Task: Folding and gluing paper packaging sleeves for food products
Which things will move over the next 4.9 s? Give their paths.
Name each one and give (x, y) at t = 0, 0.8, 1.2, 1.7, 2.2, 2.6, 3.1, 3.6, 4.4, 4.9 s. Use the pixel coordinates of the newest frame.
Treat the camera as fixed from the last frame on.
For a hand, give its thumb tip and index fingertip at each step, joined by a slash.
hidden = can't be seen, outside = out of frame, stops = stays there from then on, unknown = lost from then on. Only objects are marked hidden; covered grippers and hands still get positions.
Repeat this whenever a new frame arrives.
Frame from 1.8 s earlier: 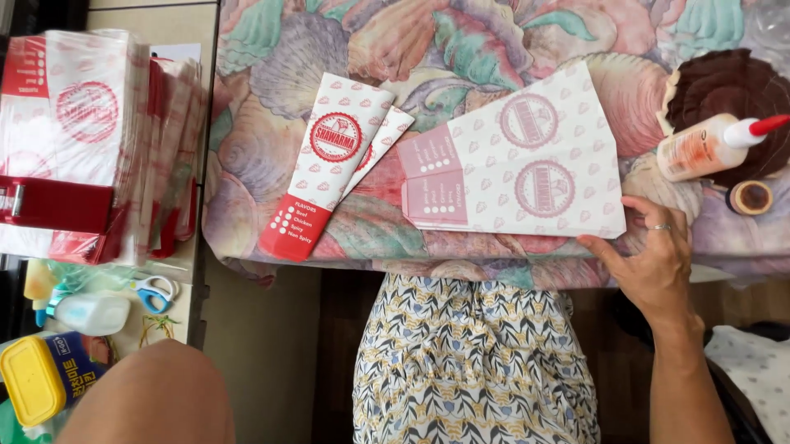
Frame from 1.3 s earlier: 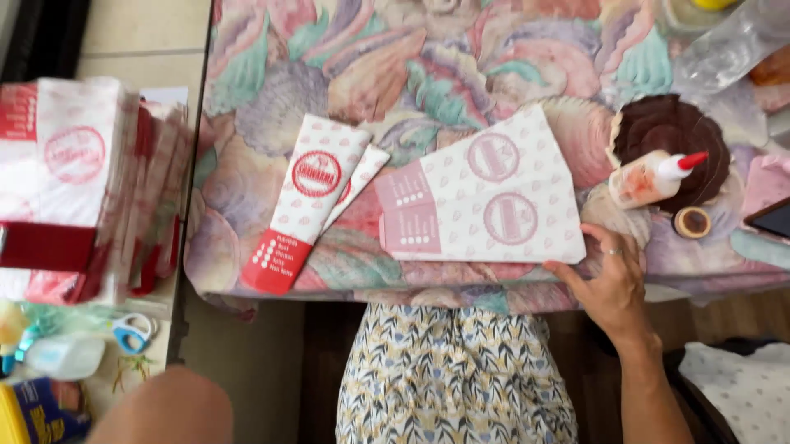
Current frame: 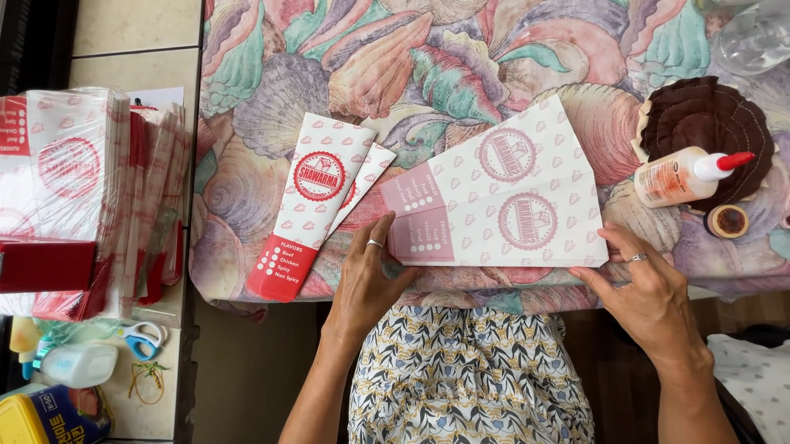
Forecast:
left hand: (416, 268)/(391, 212) (424, 266)/(402, 233) stops
right hand: (578, 269)/(602, 233) (578, 268)/(603, 238) (534, 268)/(543, 244) (481, 264)/(483, 259) (482, 263)/(484, 261) (481, 262)/(481, 259) (477, 263)/(480, 257) (477, 259)/(480, 256) stops

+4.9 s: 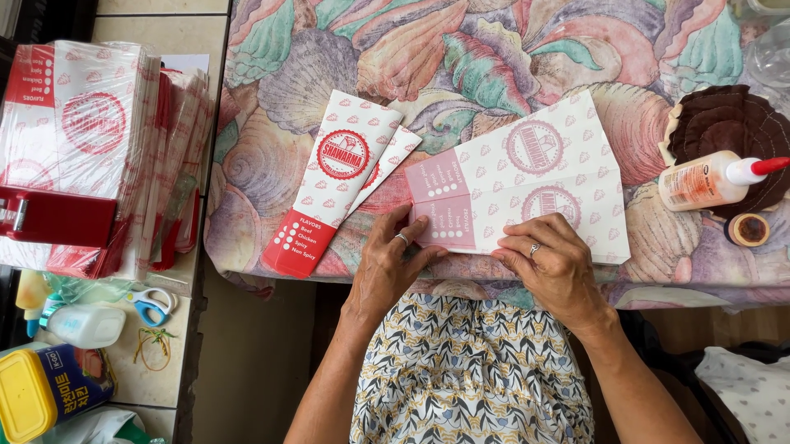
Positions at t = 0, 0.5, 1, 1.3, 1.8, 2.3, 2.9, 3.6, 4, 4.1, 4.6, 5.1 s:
left hand: (443, 248)/(426, 217) (446, 245)/(427, 217) (447, 243)/(427, 217) (450, 253)/(428, 218) (447, 250)/(428, 218) (447, 244)/(427, 216) (445, 238)/(426, 214) (442, 239)/(439, 238) (443, 252)/(438, 234) (443, 253)/(437, 238) (442, 245)/(438, 246) (440, 240)/(432, 244)
right hand: (495, 247)/(499, 245) (492, 251)/(501, 245) (492, 250)/(501, 244) (495, 243)/(501, 245) (492, 249)/(501, 245) (494, 245)/(500, 244) (492, 246)/(495, 241) (482, 248)/(481, 244) (481, 251)/(484, 251) (482, 251)/(485, 251) (485, 254)/(487, 251) (487, 245)/(490, 246)

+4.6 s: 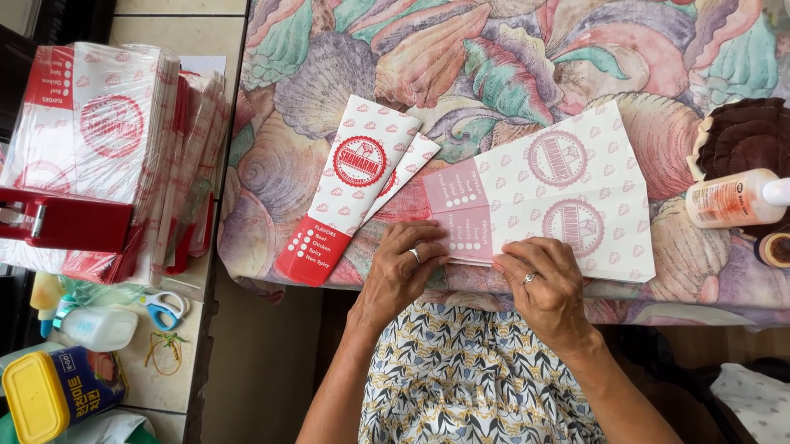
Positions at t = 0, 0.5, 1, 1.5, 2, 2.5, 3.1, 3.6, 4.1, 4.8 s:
left hand: (452, 254)/(448, 255) (449, 248)/(441, 252) (449, 246)/(442, 250) (442, 243)/(438, 245) (453, 275)/(471, 249) (489, 296)/(496, 248) (492, 311)/(508, 252) (489, 290)/(520, 252) (474, 267)/(542, 250) (483, 273)/(541, 250)
right hand: (494, 263)/(496, 260) (496, 254)/(500, 255) (497, 249)/(499, 253) (498, 251)/(497, 250) (516, 250)/(514, 248) (521, 247)/(521, 245) (544, 260)/(552, 252) (542, 257)/(557, 251) (566, 263)/(576, 257) (582, 265)/(598, 258)

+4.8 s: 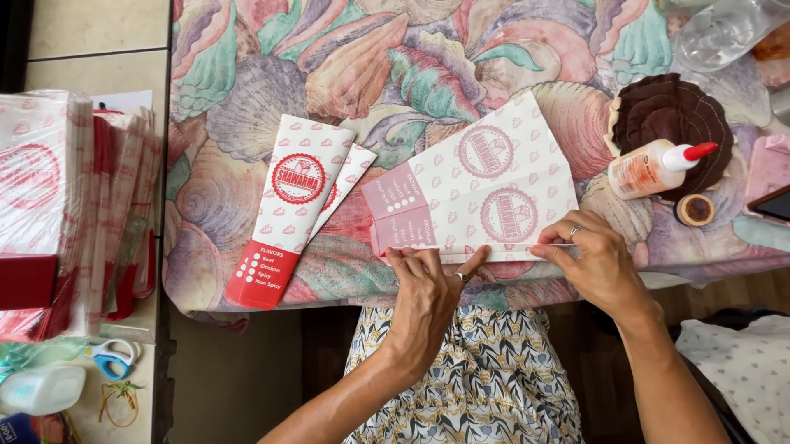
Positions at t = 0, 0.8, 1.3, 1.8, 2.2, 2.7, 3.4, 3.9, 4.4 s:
small round tan and brown cap: (695, 210) (695, 210) (695, 212) (508, 251) (542, 252) (518, 248) (459, 253) (421, 253) (340, 252)
left hand: (440, 273)/(489, 244) (435, 271)/(490, 241) (435, 273)/(489, 242) (442, 279)/(493, 243) (439, 278)/(491, 244) (440, 273)/(490, 242) (449, 282)/(428, 239) (453, 268)/(435, 243) (368, 253)/(361, 245)
right hand: (531, 253)/(544, 244) (558, 247)/(567, 229) (664, 224)/(687, 213) (506, 264)/(507, 245) (533, 262)/(542, 242) (514, 258)/(520, 239) (460, 262)/(457, 234) (485, 263)/(483, 247) (483, 257)/(480, 247)

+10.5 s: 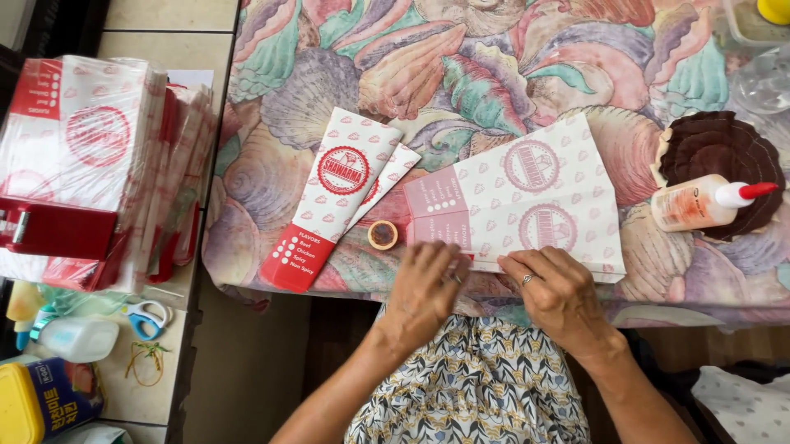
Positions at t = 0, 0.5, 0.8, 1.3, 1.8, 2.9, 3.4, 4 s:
unfolded red and white shawarma paper sleeve: (520, 205) (517, 205) (516, 195) (513, 200) (511, 211) (521, 214) (518, 218) (517, 224)
left hand: (461, 277)/(471, 258) (471, 288)/(483, 265) (471, 285)/(485, 265) (503, 283)/(482, 247) (502, 280)/(482, 244) (438, 237)/(439, 241) (426, 237)/(444, 236) (430, 239)/(446, 230)
right hand: (516, 267)/(505, 263) (515, 254)/(501, 257) (505, 238)/(500, 249) (488, 148)/(486, 137) (507, 199)/(509, 198) (497, 244)/(491, 245) (574, 260)/(567, 252) (567, 269)/(565, 264)

